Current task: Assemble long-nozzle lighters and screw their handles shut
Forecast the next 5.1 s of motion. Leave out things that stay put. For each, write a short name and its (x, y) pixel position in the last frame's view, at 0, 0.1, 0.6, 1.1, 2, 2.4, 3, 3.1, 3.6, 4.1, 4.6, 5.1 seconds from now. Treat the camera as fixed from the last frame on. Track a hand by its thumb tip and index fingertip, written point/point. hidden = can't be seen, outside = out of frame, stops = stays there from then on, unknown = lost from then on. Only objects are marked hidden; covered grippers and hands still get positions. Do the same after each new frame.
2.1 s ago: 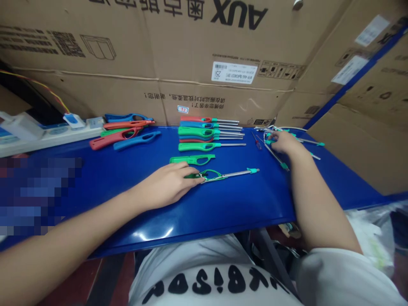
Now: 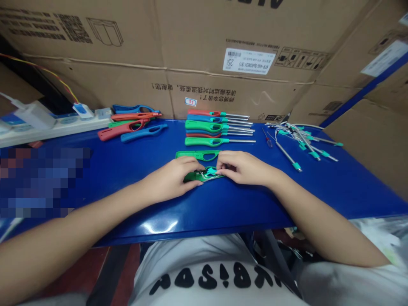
left hand: (202, 182)/(207, 173) (202, 182)/(206, 174) (201, 183)/(205, 174) (200, 183)/(205, 175) (200, 184)/(204, 175) (200, 183)/(205, 175) (201, 184)/(205, 170) (202, 183)/(206, 170) (198, 183)/(208, 172) (196, 182)/(200, 179) (197, 182)/(204, 181) (197, 182)/(204, 183)
right hand: (218, 171)/(220, 173) (218, 171)/(219, 174) (216, 174)/(218, 177) (215, 175)/(218, 178) (218, 177)/(218, 182) (218, 177)/(219, 181) (214, 177)/(218, 179) (214, 177)/(217, 178) (293, 118)/(289, 107) unknown

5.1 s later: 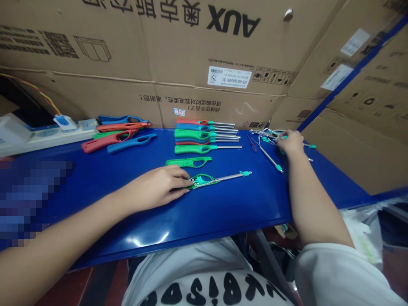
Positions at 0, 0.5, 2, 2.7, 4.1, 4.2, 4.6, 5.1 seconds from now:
green lighter body with long metal nozzle: (208, 182) (208, 182) (200, 183) (197, 183) (203, 179) stops
small clear gas tank: hidden (223, 145) (191, 170) (189, 168) (193, 172) stops
left hand: (188, 189)/(195, 189) (190, 189)/(193, 178) (199, 176)/(191, 181) (195, 175)/(191, 175) (196, 179)/(192, 177) stops
right hand: (278, 141)/(279, 138) (222, 143)/(227, 139) (200, 183)/(201, 182) (203, 188)/(201, 188) (202, 170)/(198, 170) (202, 169)/(198, 170) (202, 167)/(202, 172) (203, 170)/(203, 174)

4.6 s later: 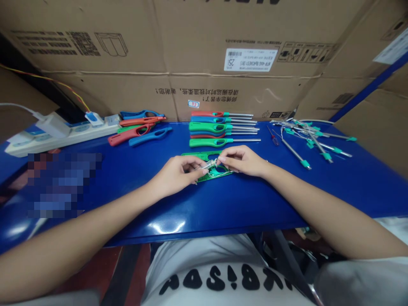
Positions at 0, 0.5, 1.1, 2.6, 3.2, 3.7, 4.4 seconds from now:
right hand: (218, 161)/(218, 166) (219, 163)/(218, 168) (218, 165)/(218, 169) (216, 167)/(222, 170) (215, 162)/(222, 168) (215, 161)/(220, 166) (226, 133)/(221, 152)

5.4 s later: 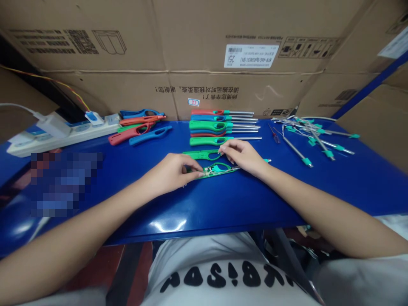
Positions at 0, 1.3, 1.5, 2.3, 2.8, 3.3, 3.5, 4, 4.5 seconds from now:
left hand: (204, 176)/(203, 174) (202, 174)/(204, 175) (202, 174)/(204, 175) (203, 176)/(205, 172) (209, 185)/(220, 176) (210, 182)/(220, 175) (209, 180)/(220, 175) stops
right hand: (218, 147)/(219, 154) (211, 170)/(211, 161) (211, 170)/(210, 161) (225, 168)/(226, 168) (229, 172)/(225, 172) (230, 170)/(225, 171) (228, 171)/(226, 171) (226, 170)/(225, 172) (224, 171)/(226, 171)

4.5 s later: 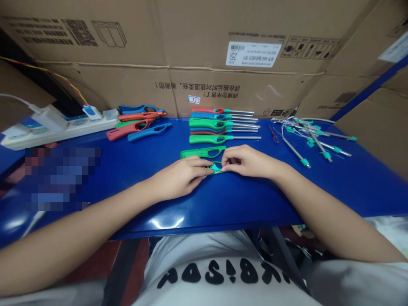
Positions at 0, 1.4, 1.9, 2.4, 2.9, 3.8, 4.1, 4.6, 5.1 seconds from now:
green lighter body with long metal nozzle: (219, 170) (218, 170) (218, 170) (217, 170) (218, 171) (217, 171) (218, 168) (218, 158) (217, 154)
green handle cover half: (203, 153) (209, 157) (209, 159) (208, 167) (209, 168) (208, 169) (209, 165) (209, 157) (208, 152)
left hand: (206, 176)/(217, 174) (200, 163)/(207, 150) (201, 166)/(207, 154) (200, 174)/(202, 166) (198, 175)/(203, 167) (199, 175)/(202, 169) (197, 173)/(200, 167) (202, 164)/(202, 158) (199, 161)/(204, 148)
right hand: (223, 169)/(225, 169) (218, 153)/(220, 152) (218, 163)/(209, 155) (217, 174)/(211, 163) (217, 176)/(212, 165) (216, 176)/(211, 165) (220, 172)/(212, 163) (220, 163)/(220, 160) (227, 154)/(226, 152)

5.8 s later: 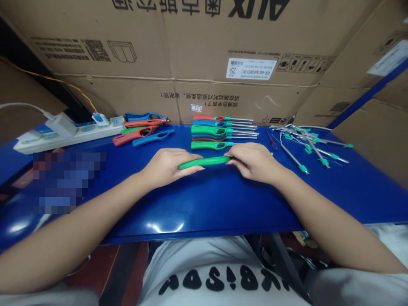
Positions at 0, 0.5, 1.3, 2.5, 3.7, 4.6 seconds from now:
green lighter body with long metal nozzle: (217, 161) (216, 160) (215, 162) (212, 168) (222, 167) (223, 168)
red-handled screwdriver: (273, 143) (273, 143) (273, 143) (273, 143) hidden (246, 119)
left hand: (202, 170)/(203, 160) (205, 169)/(205, 162) (203, 169)/(204, 164) (207, 170)/(211, 167) (198, 171)/(203, 160) (193, 170)/(199, 158)
right hand: (228, 160)/(227, 161) (219, 163)/(218, 153) (225, 163)/(226, 162) (221, 169)/(221, 169) (243, 157)/(250, 155) (266, 101)/(257, 112)

